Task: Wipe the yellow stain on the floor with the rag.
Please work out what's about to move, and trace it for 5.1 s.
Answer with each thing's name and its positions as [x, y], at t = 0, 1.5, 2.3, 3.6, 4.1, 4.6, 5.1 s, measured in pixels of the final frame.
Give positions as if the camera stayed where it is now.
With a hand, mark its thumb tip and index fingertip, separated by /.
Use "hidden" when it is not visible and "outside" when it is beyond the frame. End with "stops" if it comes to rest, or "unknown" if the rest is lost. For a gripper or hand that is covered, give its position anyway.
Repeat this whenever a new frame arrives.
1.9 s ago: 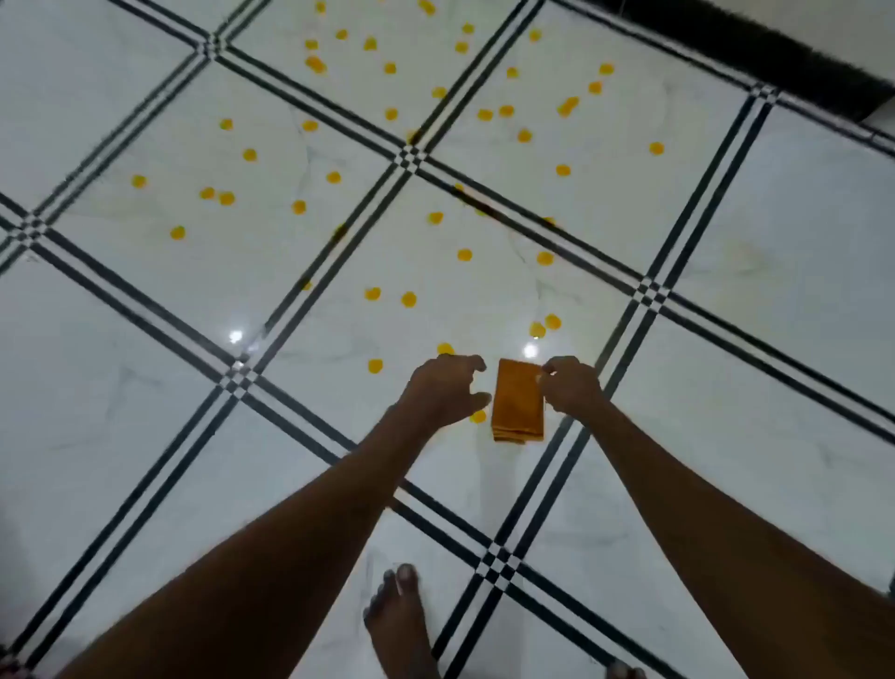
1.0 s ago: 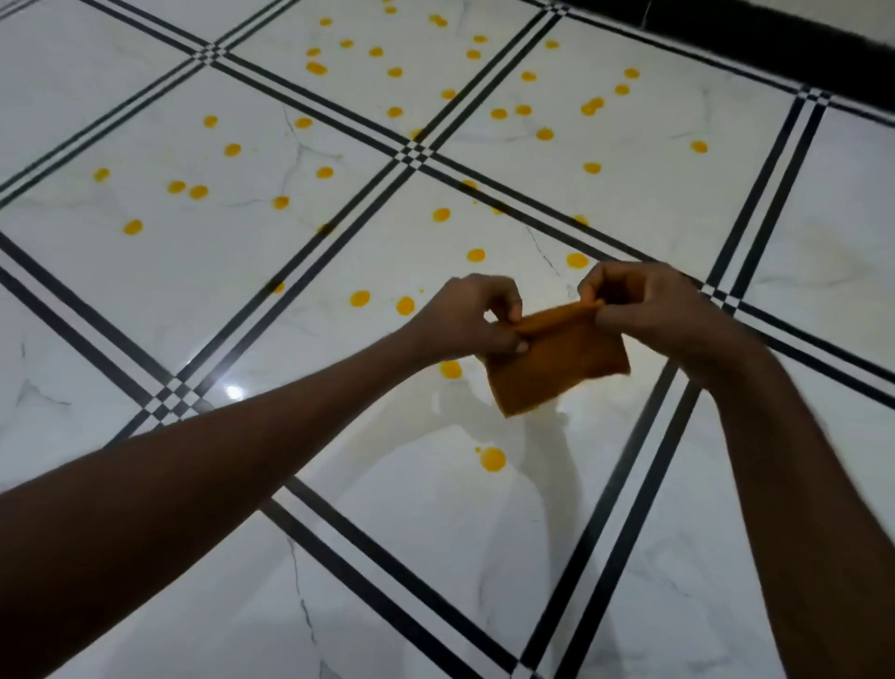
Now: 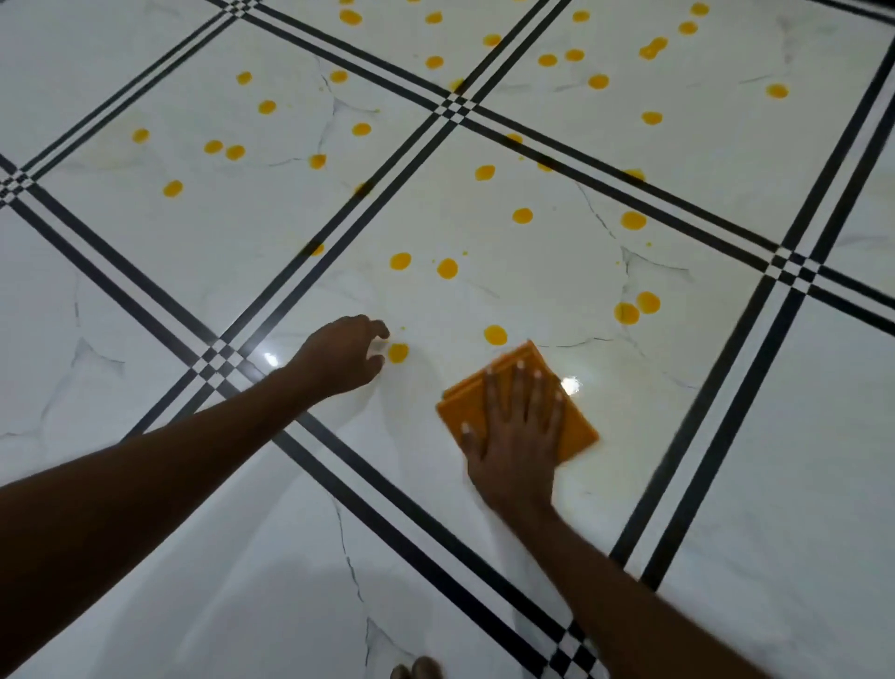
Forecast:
orange rag: [517, 416] [494, 321] [442, 232] [513, 162] [560, 170] [517, 190] [554, 223]
left hand: [382, 358]/[383, 334] [332, 379]/[289, 283] [333, 374]/[295, 278] [408, 316]/[378, 217] [447, 285]/[407, 193] [440, 282]/[404, 189] [453, 285]/[409, 195]
right hand: [469, 421]/[497, 368] [450, 313]/[485, 278] [410, 246]/[424, 207] [477, 168]/[492, 139] [521, 168]/[546, 140] [480, 198]/[497, 158] [519, 237]/[530, 196]

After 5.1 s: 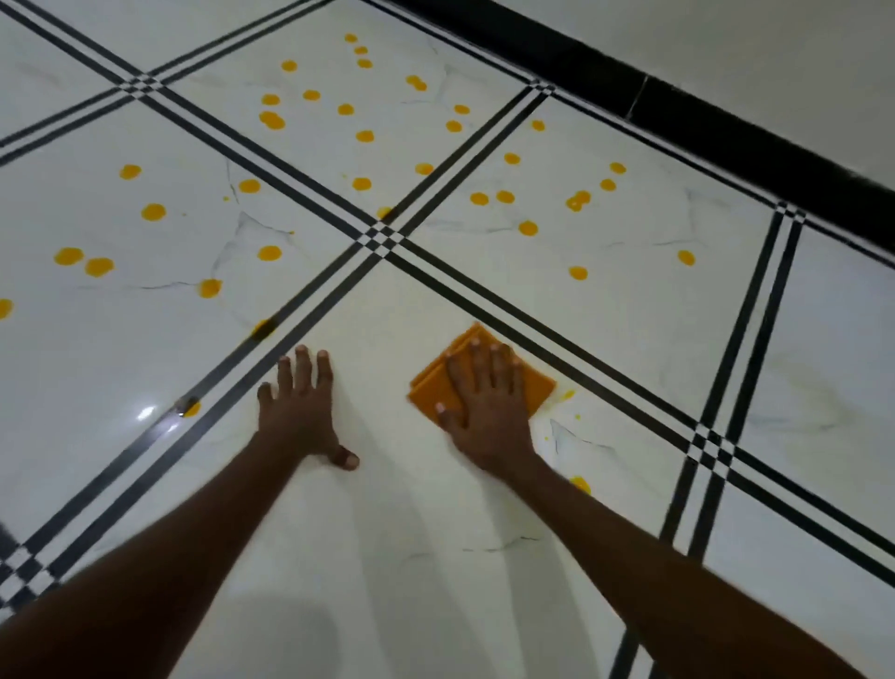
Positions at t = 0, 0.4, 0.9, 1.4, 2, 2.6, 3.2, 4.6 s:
orange rag: [481, 388] [610, 431] [578, 494] [531, 501] [523, 469] [584, 414] [637, 417] [558, 270]
left hand: [364, 463]/[317, 347] [411, 492]/[401, 370] [410, 489]/[406, 372] [408, 490]/[405, 372] [406, 488]/[404, 372] [405, 491]/[403, 372] [425, 470]/[418, 358] [451, 331]/[441, 235]
right hand: [443, 404]/[456, 353] [568, 415]/[602, 392] [529, 487]/[563, 441] [482, 503]/[513, 448] [472, 476]/[502, 425] [543, 411]/[576, 377] [597, 390]/[643, 374] [583, 233]/[613, 236]

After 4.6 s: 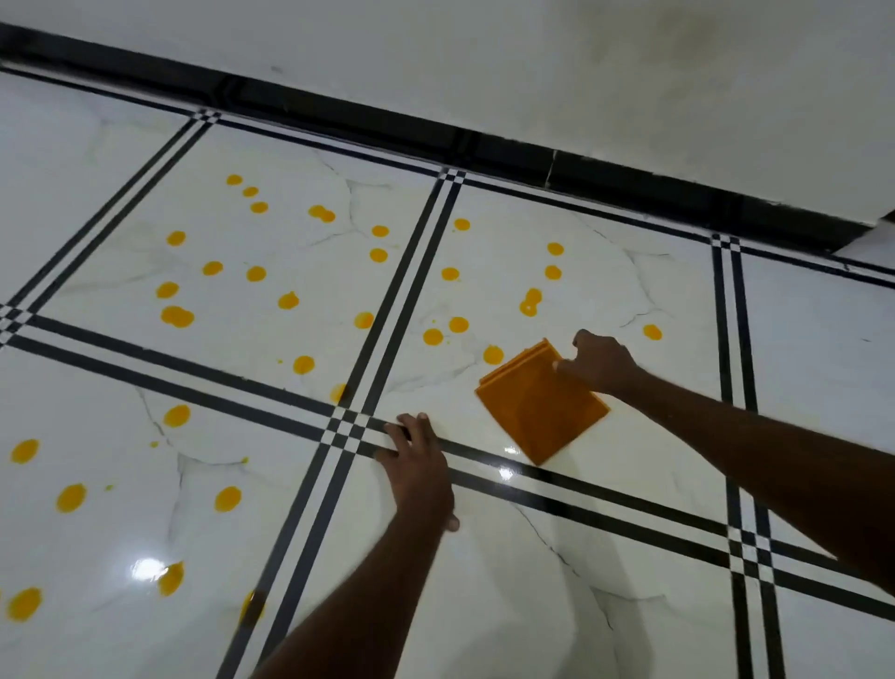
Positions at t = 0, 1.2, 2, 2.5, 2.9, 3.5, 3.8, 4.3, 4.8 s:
orange rag: [541, 402] [603, 388] [582, 323] [666, 334] [659, 351] [622, 283] [579, 313] [566, 315] [484, 292]
left hand: [458, 521]/[413, 413] [461, 447]/[445, 366] [527, 442]/[509, 344] [528, 443]/[511, 343] [529, 437]/[514, 341] [505, 443]/[499, 346] [506, 439]/[499, 343] [504, 439]/[499, 344] [436, 434]/[395, 340]
right hand: [556, 363]/[585, 350] [579, 391]/[600, 362] [555, 325]/[579, 301] [639, 322]/[666, 310] [639, 343]/[656, 322] [589, 281]/[608, 271] [553, 312]/[566, 294] [538, 321]/[550, 297] [453, 307]/[465, 284]

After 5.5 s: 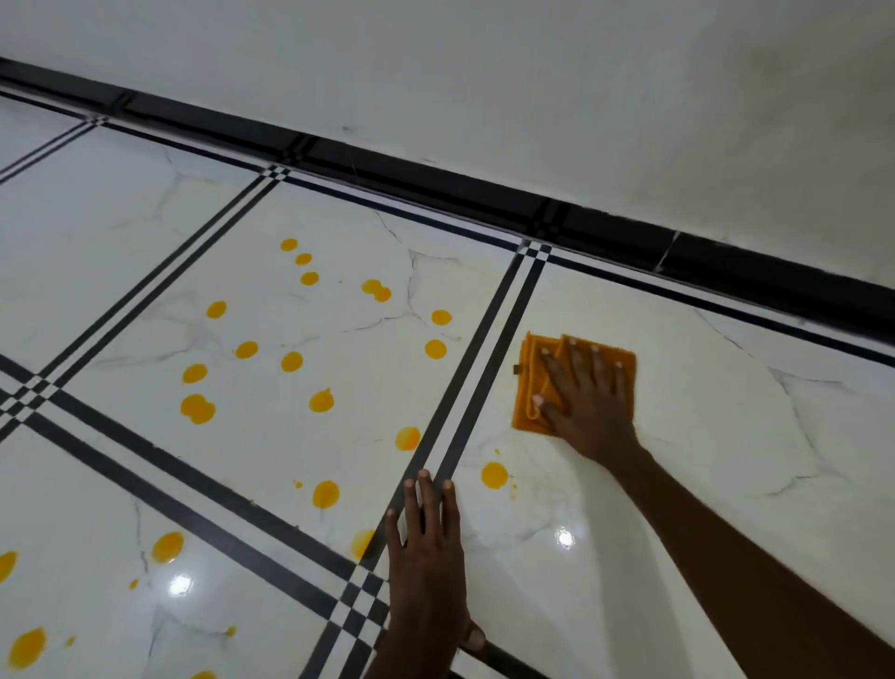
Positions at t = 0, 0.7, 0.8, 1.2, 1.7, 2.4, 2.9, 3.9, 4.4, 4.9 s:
orange rag: [575, 388] [573, 341] [540, 381] [569, 374] [569, 420] [556, 549] [560, 576] [476, 566] [391, 630] [363, 624]
left hand: [452, 559]/[434, 476] [478, 624]/[439, 477] [475, 623]/[441, 479] [473, 617]/[441, 479] [479, 626]/[442, 482] [478, 643]/[426, 526] outside/[423, 573] outside/[362, 612] outside/[293, 672] outside
right hand: [534, 399]/[548, 366] [528, 339]/[547, 318] [508, 379]/[518, 354] [528, 377]/[542, 345] [529, 430]/[544, 384] [516, 570]/[521, 501] [518, 593]/[524, 519] [431, 595]/[441, 518] outside/[347, 586] [325, 668]/[317, 596]

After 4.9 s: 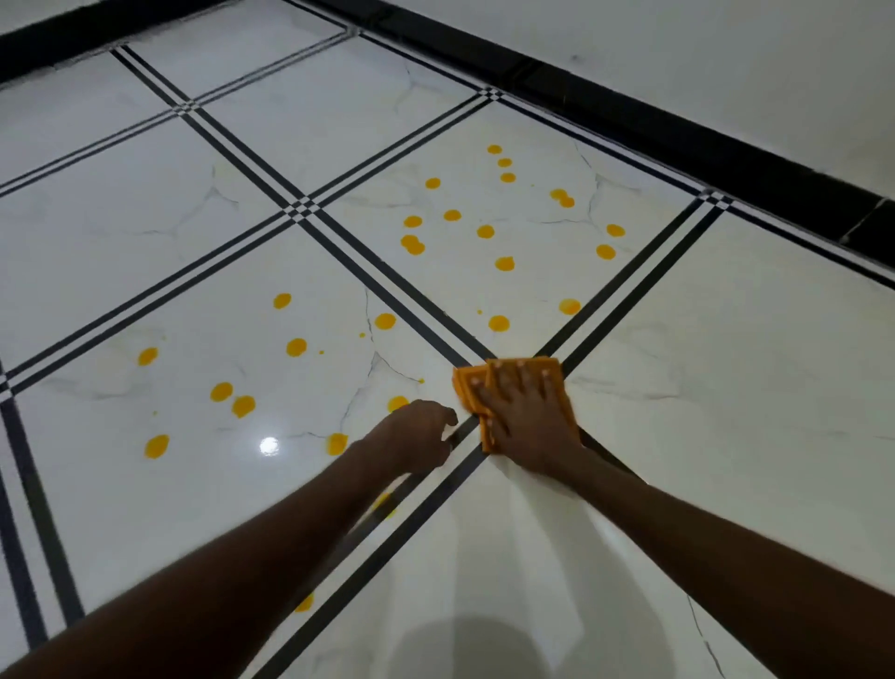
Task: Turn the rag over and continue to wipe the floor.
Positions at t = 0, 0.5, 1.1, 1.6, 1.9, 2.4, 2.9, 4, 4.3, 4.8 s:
orange rag: [517, 406] [485, 279] [407, 152] [397, 159] [407, 116] [369, 154] [409, 193] [296, 259] [201, 383] [212, 492]
left hand: [445, 442]/[449, 420] [456, 270]/[452, 248] [333, 78]/[340, 69] [326, 91]/[379, 120] [361, 53]/[376, 83] outside [303, 164]/[403, 267] [202, 224]/[196, 213] [101, 356]/[106, 344] [164, 557]/[187, 537]
right hand: [491, 417]/[483, 383] [478, 225]/[461, 237] [437, 70]/[446, 92] outside/[382, 71] outside/[416, 10] [393, 35]/[406, 94] [430, 37]/[433, 61] [352, 193]/[357, 184] [258, 300]/[251, 300] [286, 480]/[282, 481]

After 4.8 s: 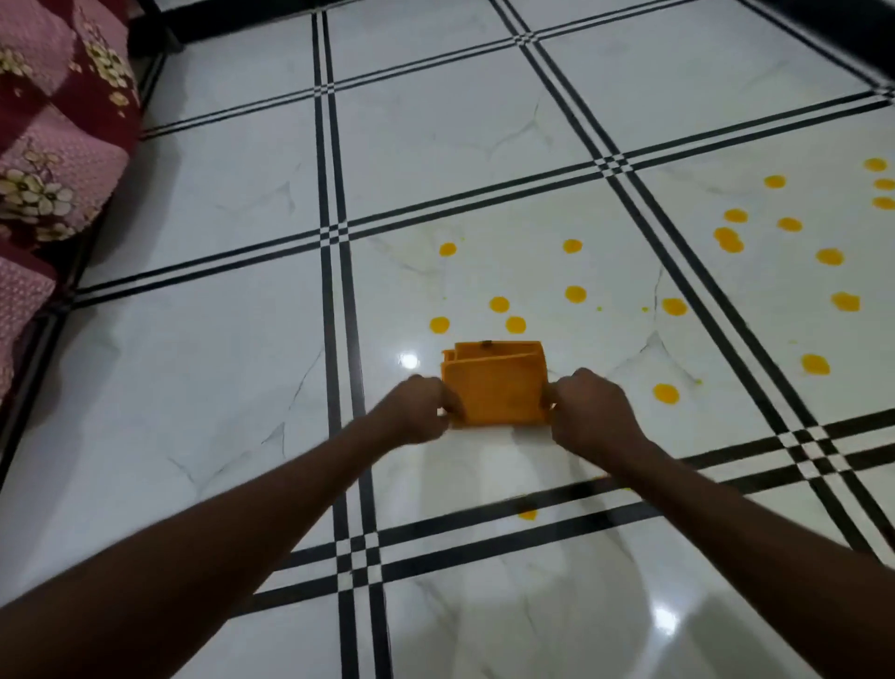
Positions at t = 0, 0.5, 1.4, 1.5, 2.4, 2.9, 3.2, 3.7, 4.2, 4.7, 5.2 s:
orange rag: [495, 384] [478, 451] [618, 442] [594, 431] [580, 476] [590, 414] [666, 412] [589, 395] [585, 359] [515, 303] [485, 310]
left hand: [447, 414]/[460, 407] [426, 404]/[419, 393] [454, 488]/[453, 388] [454, 488]/[454, 388] [450, 488]/[453, 386] [476, 487]/[474, 379] [477, 459]/[465, 374] [422, 384]/[389, 304] [420, 381]/[396, 297] [410, 373]/[395, 292] [405, 371]/[393, 286]
right hand: [560, 406]/[551, 405] [451, 462]/[467, 405] [581, 443]/[622, 400] [557, 428]/[598, 386] [549, 472]/[598, 433] [555, 410]/[594, 372] [635, 389]/[692, 372] [558, 381]/[607, 358] [553, 354]/[594, 328] [491, 311]/[507, 273] [458, 325]/[471, 280]

